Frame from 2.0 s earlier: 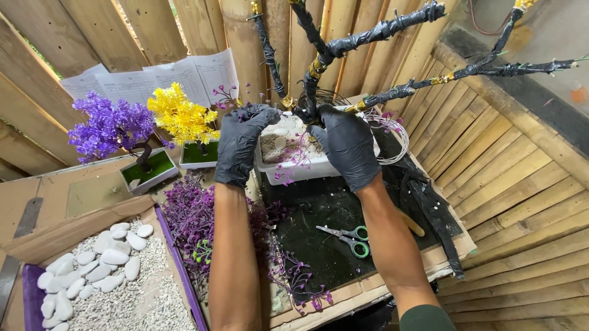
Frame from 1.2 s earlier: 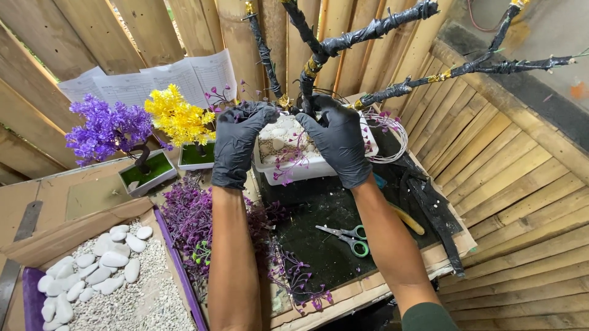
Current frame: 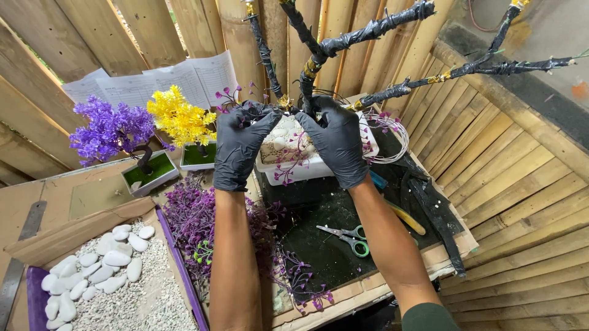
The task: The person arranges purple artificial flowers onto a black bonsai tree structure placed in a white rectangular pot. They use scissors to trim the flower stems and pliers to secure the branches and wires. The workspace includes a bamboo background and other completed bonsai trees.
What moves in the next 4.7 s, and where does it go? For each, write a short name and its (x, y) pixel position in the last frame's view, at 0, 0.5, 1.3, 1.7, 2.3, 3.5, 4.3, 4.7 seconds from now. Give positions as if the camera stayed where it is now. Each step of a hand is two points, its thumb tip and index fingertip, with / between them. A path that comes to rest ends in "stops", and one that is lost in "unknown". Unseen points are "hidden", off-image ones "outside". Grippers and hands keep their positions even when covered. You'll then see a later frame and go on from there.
left hand: (282, 114)/(274, 111) (281, 115)/(279, 112) (281, 113)/(279, 116) (279, 112)/(279, 112) (278, 111)/(281, 109) stops

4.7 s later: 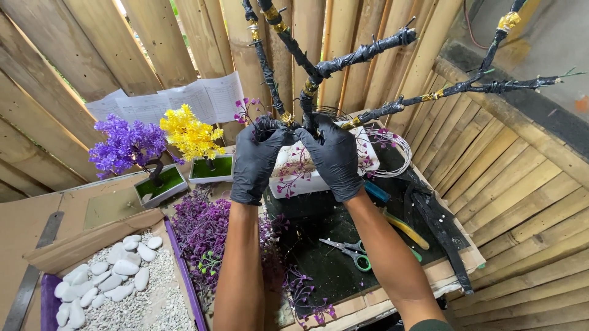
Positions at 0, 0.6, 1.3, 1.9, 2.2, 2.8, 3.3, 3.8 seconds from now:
purple flower sprig: (246, 110) (246, 115) (227, 149) (245, 162) stops
purple flower sprig: (298, 283) (298, 283) (298, 283) (298, 283) (298, 283) (302, 281) (296, 255) (305, 216)
left hand: (281, 130)/(284, 129) (285, 130)/(287, 130) (251, 140)/(251, 137) (251, 119)/(246, 109) (230, 125)/(231, 120) (290, 303)/(300, 287) (303, 314)/(308, 289) (310, 308)/(304, 280)
right hand: (294, 127)/(304, 122) (293, 126)/(302, 114) (298, 128)/(304, 114) (310, 135)/(314, 111) (330, 137)/(331, 123) (299, 285)/(306, 270) (313, 250)/(314, 256) (308, 232)/(312, 229)

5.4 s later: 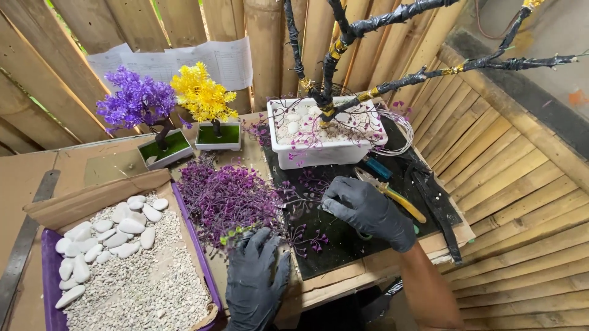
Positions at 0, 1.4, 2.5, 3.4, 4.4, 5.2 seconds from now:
purple flower sprig: (299, 200) (303, 230) (360, 204) (397, 198) (399, 101) (381, 98)
left hand: (264, 254)/(267, 232) (299, 237)/(292, 220) (329, 242)/(329, 239) (320, 106)/(321, 101) (321, 124)/(310, 99) (321, 111)/(313, 105)
right hand: (324, 202)/(324, 203) (330, 239)/(330, 240) (334, 228)/(333, 222) (363, 212)/(361, 207) (352, 117)/(350, 124) (343, 127)/(346, 135)

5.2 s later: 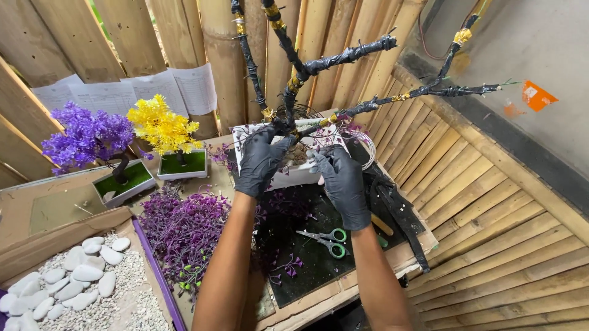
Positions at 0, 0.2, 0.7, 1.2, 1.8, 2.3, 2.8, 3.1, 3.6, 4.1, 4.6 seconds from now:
purple flower sprig: (342, 127) (330, 123) (323, 116) (320, 114) (326, 122) (335, 143) (333, 142) (335, 144) (336, 143) (337, 142) (341, 144)
left hand: (288, 138)/(280, 132) (290, 137)/(281, 132) (286, 148)/(275, 142) (288, 142)/(279, 134) (291, 144)/(284, 131) (291, 162)/(289, 152) (255, 111)/(245, 103) (304, 165)/(299, 165) (304, 168)/(296, 147) (294, 156)/(293, 146) (306, 163)/(304, 149)
right hand: (310, 155)/(313, 163) (302, 150)/(304, 156) (294, 141)/(298, 149) (289, 139)/(294, 149) (301, 140)/(308, 145) (307, 160)/(311, 160) (311, 154)/(313, 157) (311, 154)/(314, 156) (316, 155)/(319, 159) (318, 155)/(322, 163) (318, 156)/(325, 163)

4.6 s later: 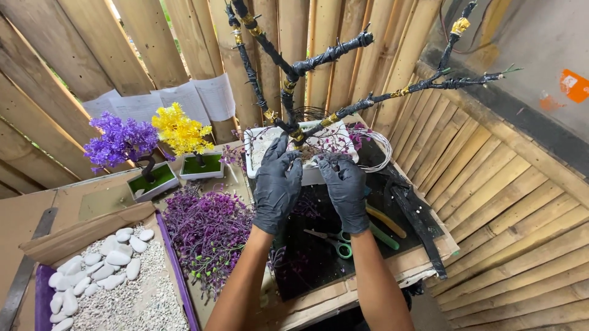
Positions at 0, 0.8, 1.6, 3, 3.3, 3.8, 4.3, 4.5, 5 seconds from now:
purple flower sprig: (335, 142) (332, 143) (334, 142) (334, 136) (331, 140) (334, 141) (324, 145) (320, 146) (337, 121)
left hand: (302, 161)/(301, 147) (311, 164)/(306, 144) (289, 144)/(273, 135) (292, 129)/(286, 125) (293, 135)/(286, 131) (256, 161)/(261, 161) (240, 74)/(235, 66) (246, 87)/(243, 79) (252, 95)/(250, 88)
right hand: (312, 153)/(320, 160) (312, 156)/(318, 157) (318, 152)/(322, 158) (315, 154)/(322, 156) (309, 155)/(318, 156) (317, 158)/(321, 156) (305, 166)/(312, 168) (302, 167)/(309, 167) (304, 126)/(312, 126)

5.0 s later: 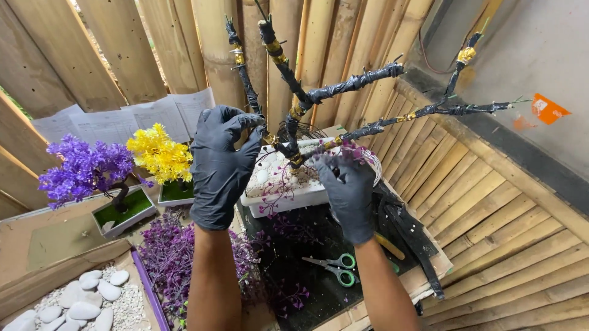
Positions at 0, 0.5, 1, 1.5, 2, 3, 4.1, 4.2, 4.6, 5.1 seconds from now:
purple flower sprig: (348, 150) (332, 113) (332, 112) (329, 111) (327, 107) (326, 94) stops
purple flower sprig: (292, 296) (292, 296) (292, 296) (292, 296) (292, 296) (292, 296) (283, 289) (284, 289) (288, 267) (286, 255)
left hand: (260, 125)/(258, 117) (262, 132)/(264, 117) (264, 130)/(268, 115) (263, 137)/(269, 123) (269, 138)/(271, 123) (265, 136)/(263, 119) unknown
right hand: (312, 155)/(320, 154) (306, 127)/(308, 134) (304, 132)/(307, 137) (304, 133)/(305, 142) (304, 134)/(305, 142) (309, 161)/(309, 140) (298, 283)/(298, 278) (297, 279)/(300, 278) (307, 263)/(309, 252) (307, 254)/(309, 254)

